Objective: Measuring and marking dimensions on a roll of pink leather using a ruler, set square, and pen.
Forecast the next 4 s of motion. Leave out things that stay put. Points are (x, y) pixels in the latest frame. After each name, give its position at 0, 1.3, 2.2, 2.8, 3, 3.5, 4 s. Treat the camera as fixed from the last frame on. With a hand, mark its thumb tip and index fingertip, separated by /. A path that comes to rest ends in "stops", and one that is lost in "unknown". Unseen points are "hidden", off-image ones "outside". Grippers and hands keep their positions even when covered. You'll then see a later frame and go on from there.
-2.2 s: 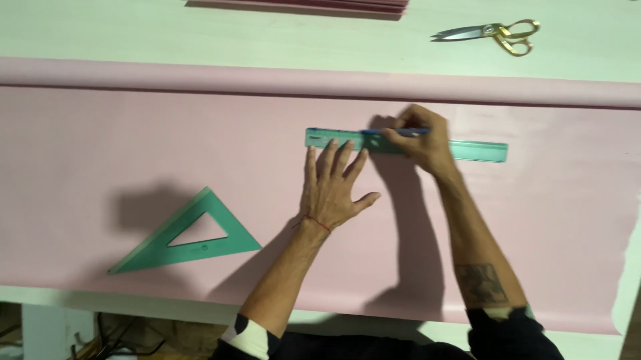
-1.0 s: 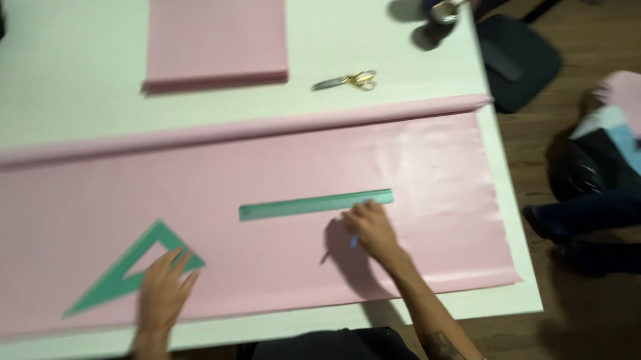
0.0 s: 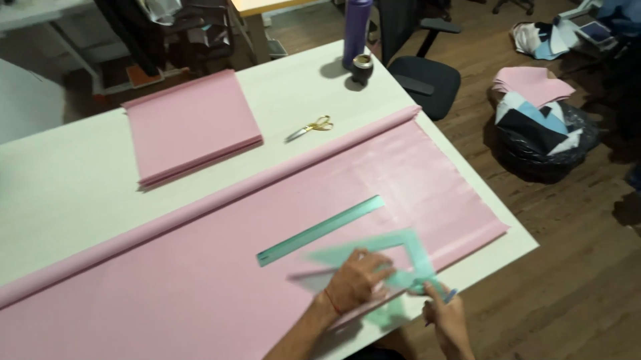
green straight ruler: (322, 230) (222, 310) (255, 287) (254, 285) (254, 289) (244, 294) (240, 276)
green triangular set square: (381, 262) (452, 184) (452, 184) (452, 184) (452, 184) (452, 184) hidden
blue pen: (444, 303) (375, 294) (374, 315) (398, 322) (396, 309) (277, 236) (258, 237)
left hand: (386, 286)/(392, 270) (266, 337)/(246, 324) (276, 330)/(259, 277) (275, 332)/(261, 278) (271, 333)/(259, 279) (265, 337)/(254, 286) (264, 330)/(253, 283)
right hand: (421, 288)/(415, 286) (367, 296)/(369, 278) (369, 305)/(373, 297) (390, 307)/(390, 297) (407, 302)/(391, 289) (268, 231)/(272, 231) (251, 229)/(259, 233)

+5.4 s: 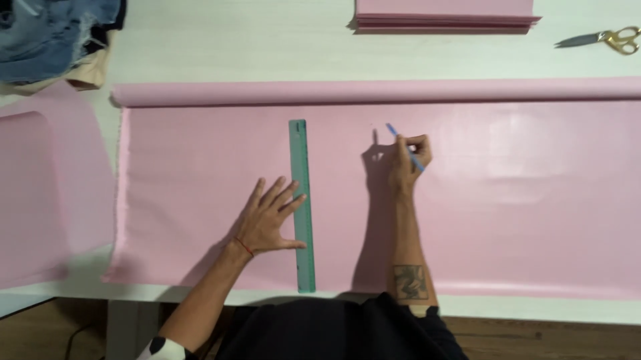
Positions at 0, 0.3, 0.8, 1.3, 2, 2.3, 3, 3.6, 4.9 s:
green straight ruler: (302, 205) (274, 210) (271, 186) (269, 184) (270, 182) (273, 181) (272, 183) (268, 197) (154, 195)
blue pen: (405, 147) (421, 203) (414, 237) (416, 237) (300, 123) (298, 124) (296, 125) (391, 215) (315, 281)
left hand: (306, 251)/(304, 195) (277, 257)/(275, 199) (272, 241)/(274, 181) (268, 242)/(272, 179) (266, 233)/(271, 175) (267, 234)/(273, 175) (267, 235)/(272, 178) (269, 245)/(269, 184) (152, 253)/(162, 188)
right hand: (403, 135)/(407, 144) (418, 193)/(423, 204) (412, 222)/(417, 237) (414, 222)/(417, 237) (295, 111)/(303, 118) (293, 112)/(303, 121) (291, 113)/(301, 124) (384, 202)/(391, 211) (311, 262)/(319, 279)

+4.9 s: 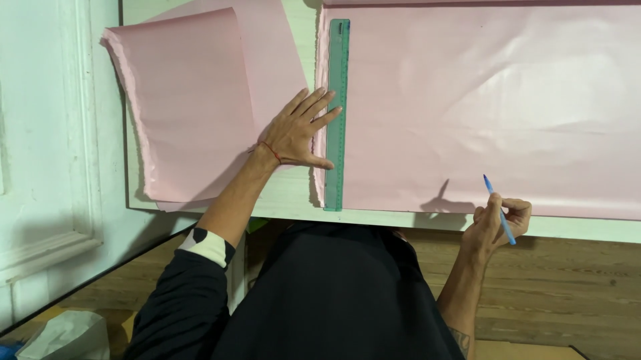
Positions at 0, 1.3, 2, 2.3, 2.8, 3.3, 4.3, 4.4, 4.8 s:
green straight ruler: (337, 114) (336, 98) (337, 101) (339, 103) (402, 115) (543, 99) (583, 61) stops
blue pen: (499, 210) (368, 43) (370, 42) (419, 60) (474, 185) (570, 184) outside stops
left hand: (334, 173)/(338, 109) (331, 150)/(338, 92) (332, 151)/(340, 92) (336, 154)/(340, 95) (400, 148)/(405, 107) (529, 151)/(525, 107) (575, 119)/(573, 66) stops
right hand: (496, 192)/(503, 208) (362, 29)/(374, 38) (365, 28)/(376, 39) (416, 44)/(423, 46) (479, 154)/(473, 153) (563, 163)/(564, 150) outside stops

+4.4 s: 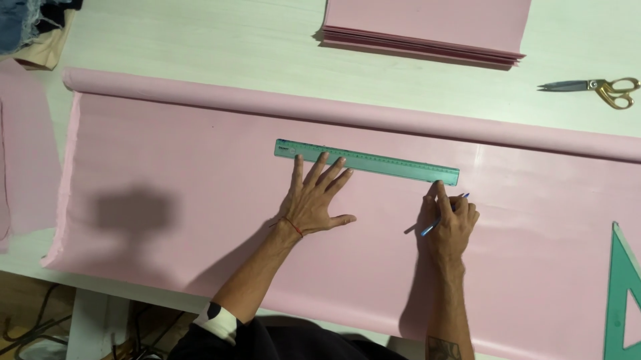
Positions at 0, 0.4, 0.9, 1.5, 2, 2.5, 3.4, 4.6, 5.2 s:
green straight ruler: (367, 162) (367, 161) (366, 160) (366, 159) (369, 161) (372, 163) (364, 174) (293, 155) (294, 153)
blue pen: (445, 214) (446, 211) (445, 209) (446, 209) (451, 212) (356, 147) (516, 222) (383, 205) (386, 204)
left hand: (355, 222)/(349, 170) (356, 220)/(349, 168) (357, 219)/(347, 167) (357, 219)/(347, 166) (357, 219)/(350, 166) (358, 222)/(340, 182) (356, 217)/(346, 182) (282, 209)/(274, 163) (282, 208)/(274, 161)
right hand: (432, 200)/(439, 184) (431, 197)/(439, 181) (431, 194)/(438, 179) (430, 195)/(438, 178) (445, 192)/(453, 180) (341, 148)/(347, 143) (503, 203)/(508, 199) (366, 193)/(377, 175) (368, 191)/(381, 173)

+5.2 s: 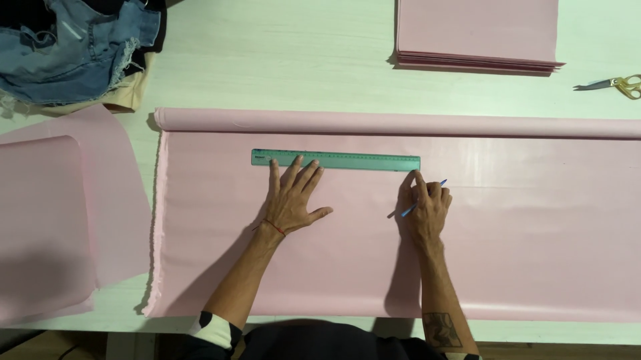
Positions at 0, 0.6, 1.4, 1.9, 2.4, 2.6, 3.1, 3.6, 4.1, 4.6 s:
green straight ruler: (335, 160) (335, 159) (335, 159) (336, 160) (337, 160) (334, 160) (333, 168) (289, 177) (251, 166) (250, 164)
blue pen: (425, 198) (423, 197) (424, 197) (384, 170) (325, 146) (357, 147) (482, 171) (364, 201) (329, 199) (327, 197)
left hand: (332, 212)/(319, 169) (331, 211)/(319, 168) (332, 211)/(319, 168) (331, 212)/(319, 168) (328, 214)/(312, 179) (331, 212)/(317, 169) (330, 214)/(316, 177) (280, 219)/(267, 186) (241, 215)/(227, 175) (240, 210)/(228, 172)
right hand: (406, 188)/(417, 171) (404, 186)/(417, 170) (406, 186)/(418, 170) (374, 164)/(378, 157) (317, 148)/(321, 143) (346, 148)/(350, 143) (464, 164)/(467, 161) (375, 200)/(366, 185) (337, 196)/(329, 178) (334, 192)/(329, 173)

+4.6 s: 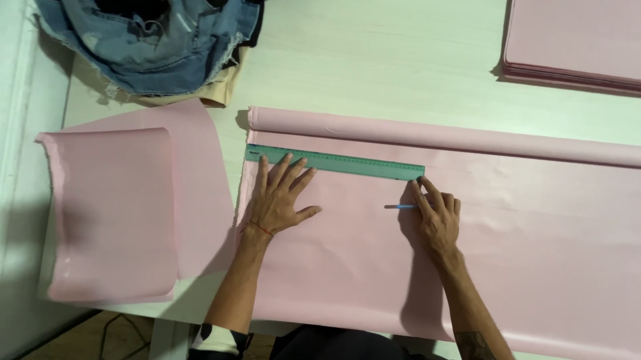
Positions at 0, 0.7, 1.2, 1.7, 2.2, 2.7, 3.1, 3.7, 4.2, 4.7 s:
green straight ruler: (335, 163) (336, 159) (334, 161) (337, 163) (342, 165) (359, 204) (364, 214) (394, 219) (562, 269) (599, 219)
blue pen: (409, 206) (415, 184) (268, 129) (276, 140) (445, 160) (636, 232) (612, 284) outside outside outside
left hand: (321, 210)/(313, 169) (323, 207)/(313, 165) (320, 211)/(311, 166) (325, 212)/(313, 169) (331, 211)/(322, 171) (334, 221)/(331, 207) (340, 222)/(340, 219) (374, 222)/(375, 224) (501, 286)/(506, 283) (537, 282)/(544, 278)
right hand: (417, 201)/(415, 181) (396, 179)/(399, 164) (267, 127)/(268, 128) (276, 141)/(278, 135) (442, 156)/(444, 155) (627, 242)/(632, 250) (617, 293)/(620, 305) outside outside outside

